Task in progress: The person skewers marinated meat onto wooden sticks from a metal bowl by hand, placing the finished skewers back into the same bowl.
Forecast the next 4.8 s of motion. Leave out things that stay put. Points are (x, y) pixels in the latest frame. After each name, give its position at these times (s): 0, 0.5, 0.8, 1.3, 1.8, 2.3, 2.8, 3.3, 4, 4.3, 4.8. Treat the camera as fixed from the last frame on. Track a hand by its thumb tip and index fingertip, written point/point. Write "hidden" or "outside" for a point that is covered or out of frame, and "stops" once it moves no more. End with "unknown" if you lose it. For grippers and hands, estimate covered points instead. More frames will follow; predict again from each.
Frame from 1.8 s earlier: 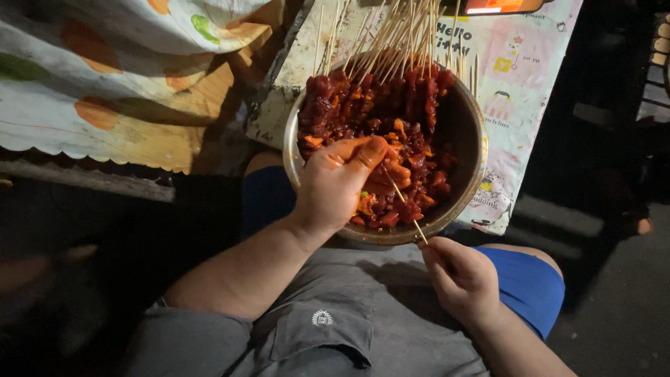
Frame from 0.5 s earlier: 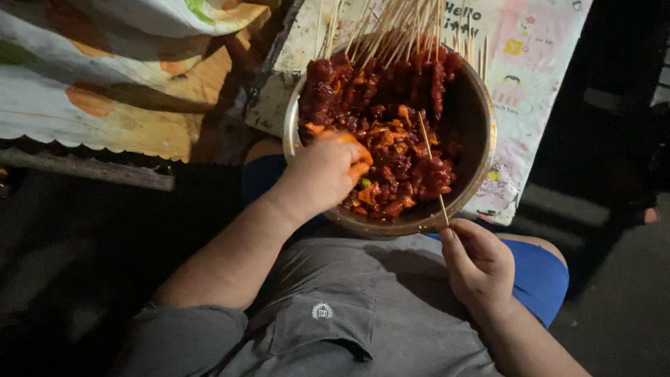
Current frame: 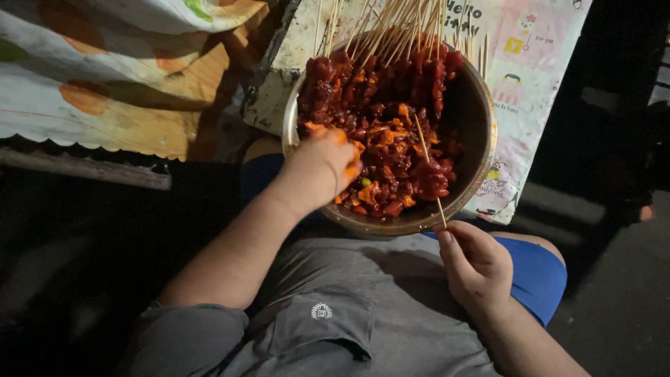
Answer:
wooden skewer with marinated meat: (432, 179) (415, 189) (404, 192) (408, 195) (408, 196) (412, 196) (417, 195) (417, 192) (438, 173) (435, 173) (427, 181)
red marinated meat chunk: hidden (370, 134) (363, 128) (372, 139) (374, 139) (384, 157) (409, 174) (408, 165) (434, 155) (431, 155) (421, 162)
left hand: (359, 168)/(353, 158) (358, 117)/(372, 115) (361, 114)/(372, 106) (375, 135)/(382, 127) (365, 118)/(384, 119) (371, 130)/(393, 128) (403, 166)/(421, 172) (392, 145)/(406, 140) (403, 196)/(389, 194) (394, 208)/(385, 202) (368, 120)/(382, 114)
right hand: (444, 239)/(441, 226) (433, 242)/(430, 232) (428, 246)/(426, 236) (427, 245)/(425, 235) (428, 247)/(427, 234) (431, 243)/(429, 233) (432, 246)/(428, 239) (433, 244)/(426, 234) (449, 235)/(443, 225) (446, 236)/(442, 227) (441, 240)/(437, 228)

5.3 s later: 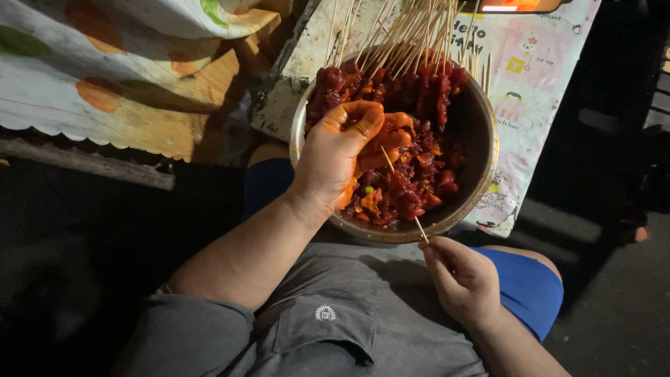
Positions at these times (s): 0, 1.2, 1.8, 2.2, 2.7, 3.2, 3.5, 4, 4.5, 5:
wooden skewer with marinated meat: (406, 197) (420, 200) (422, 204) (420, 207) (419, 195) (417, 200) (426, 200) stops
red marinated meat chunk: (399, 182) (413, 188) hidden hidden hidden hidden hidden hidden hidden hidden
flat red marinated meat piece: (375, 124) (402, 157) (408, 170) (406, 168) (404, 150) (401, 155) (411, 147) (408, 147) (402, 156) (403, 150)
left hand: (371, 113)/(381, 108) (399, 144)/(413, 142) (402, 156)/(416, 157) (407, 159)/(411, 156) (426, 192)/(433, 182) (436, 211)/(442, 191) (435, 220)/(438, 181) (421, 187)/(425, 157) (421, 187)/(429, 186) (428, 203)/(435, 182)

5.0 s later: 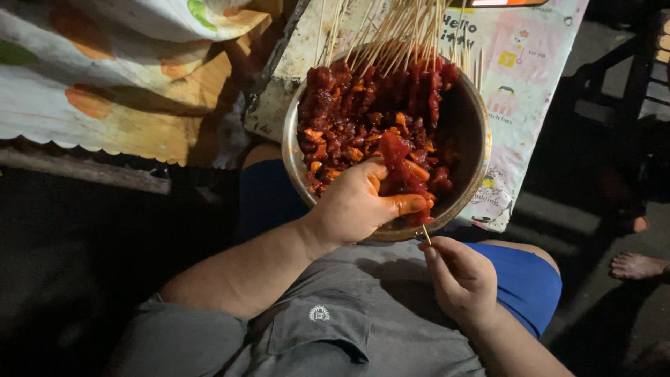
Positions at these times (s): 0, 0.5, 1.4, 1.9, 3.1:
wooden skewer with marinated meat: (416, 200) (421, 194) (321, 86) (328, 77) (312, 90)
left hand: (419, 201)/(425, 179) (385, 158)/(392, 135) (328, 114)/(317, 105) (345, 102)/(326, 81) (357, 171)/(353, 147)
right hand: (429, 252)/(427, 243) (436, 251)/(427, 245) (468, 252)/(424, 243) (476, 248)/(436, 242) (440, 254)/(426, 253)

